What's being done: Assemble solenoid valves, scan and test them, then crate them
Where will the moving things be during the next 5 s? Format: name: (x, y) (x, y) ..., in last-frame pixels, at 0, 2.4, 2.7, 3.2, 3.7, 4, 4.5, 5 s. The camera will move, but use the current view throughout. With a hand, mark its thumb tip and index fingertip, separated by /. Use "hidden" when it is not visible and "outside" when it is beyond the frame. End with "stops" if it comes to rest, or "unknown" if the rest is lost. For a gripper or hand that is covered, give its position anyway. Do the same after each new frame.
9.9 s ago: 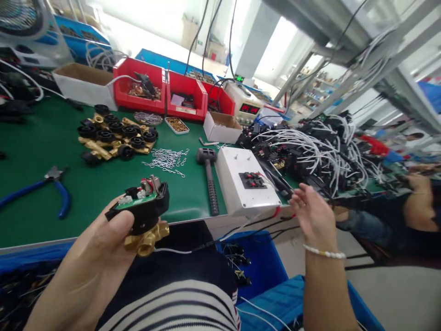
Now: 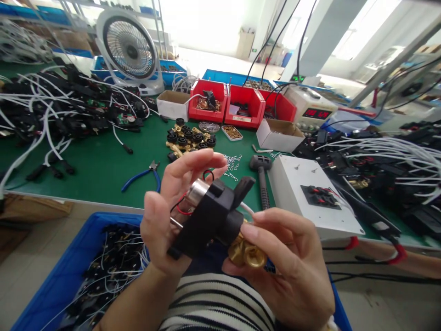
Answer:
black actuator with brass valve fitted: (217, 221) (263, 203) (259, 212) (260, 221) (247, 210) (244, 213) (229, 202) (234, 201)
left hand: (146, 171)/(214, 157) (216, 201)/(229, 178) unknown
right hand: (229, 254)/(234, 228) (245, 239)/(280, 227) (253, 236)/(277, 233) (256, 233)/(265, 236) (227, 246)/(260, 226) (225, 247)/(254, 229) (247, 230)/(229, 260) (295, 158)/(295, 168)

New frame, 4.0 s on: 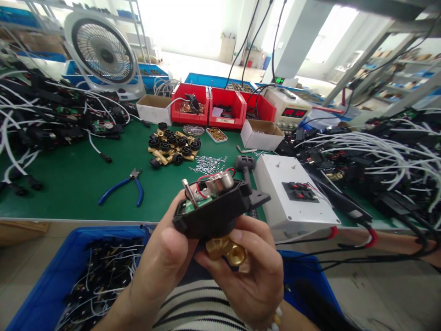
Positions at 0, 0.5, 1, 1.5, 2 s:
black actuator with brass valve fitted: (218, 217) (205, 207) (212, 205) (214, 210) (213, 206)
left hand: (164, 218)/(215, 192) (188, 189)/(213, 194) (192, 186)/(211, 187) (191, 190)/(209, 187) (187, 183)/(212, 183)
right hand: (202, 254)/(227, 233) (222, 234)/(208, 266) (275, 156)/(276, 165) (269, 161)/(272, 161) (267, 223)/(258, 217)

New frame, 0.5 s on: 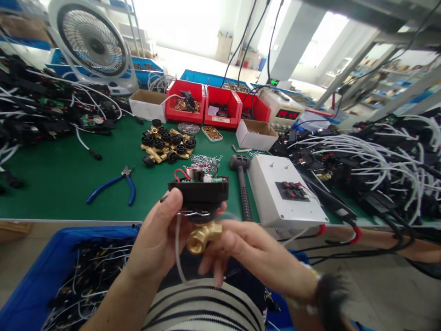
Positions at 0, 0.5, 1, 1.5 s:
black actuator with brass valve fitted: (201, 206) (207, 204) (209, 209) (208, 205)
left hand: (184, 188)/(208, 193) (188, 185)/(206, 185) (187, 189)/(205, 186) (183, 182)/(208, 182)
right hand: (217, 233)/(202, 265) (269, 156)/(270, 165) (264, 161)/(267, 161) (261, 222)/(253, 216)

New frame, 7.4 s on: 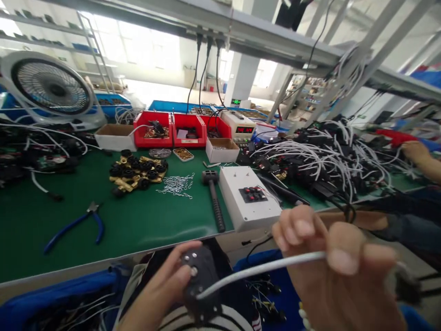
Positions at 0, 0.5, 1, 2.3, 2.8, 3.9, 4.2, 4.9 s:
black actuator with white cable: (201, 283) (160, 233) (141, 211) (141, 211) (141, 211) (197, 241) stops
white test lead with black connector: hidden hidden hidden (242, 246) (228, 252) hidden hidden hidden
right hand: (372, 240)/(339, 271) (197, 279)/(193, 278) (248, 240)/(254, 233) (263, 235)/(254, 239) (235, 245)/(234, 260) (231, 161)/(235, 174) (257, 181)/(245, 173) (211, 236)/(198, 219)

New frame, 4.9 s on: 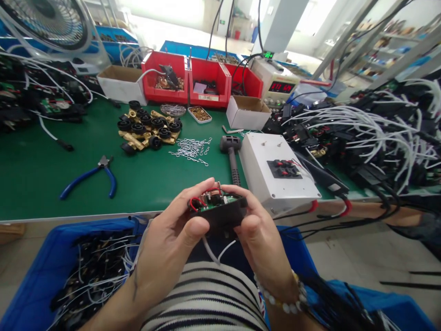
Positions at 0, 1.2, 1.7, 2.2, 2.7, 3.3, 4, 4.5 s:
black actuator with white cable: (218, 211) (217, 213) (215, 207) (215, 207) (205, 216) (183, 184) (197, 188) (184, 171)
brass valve body with black collar: hidden hidden hidden hidden hidden (130, 144) (226, 186) (220, 202)
left hand: (205, 214)/(210, 182) (193, 214)/(210, 183) (173, 195)/(203, 189) (208, 223)/(209, 187) (191, 200)/(191, 205) (137, 145)/(130, 144) (204, 164)/(194, 163) (180, 159)/(189, 156)
right hand: (250, 214)/(224, 189) (246, 201)/(220, 197) (241, 204)/(231, 199) (213, 231)/(219, 181) (178, 236)/(203, 184) (182, 197)/(188, 158) (229, 196)/(223, 178) (226, 219)/(214, 192)

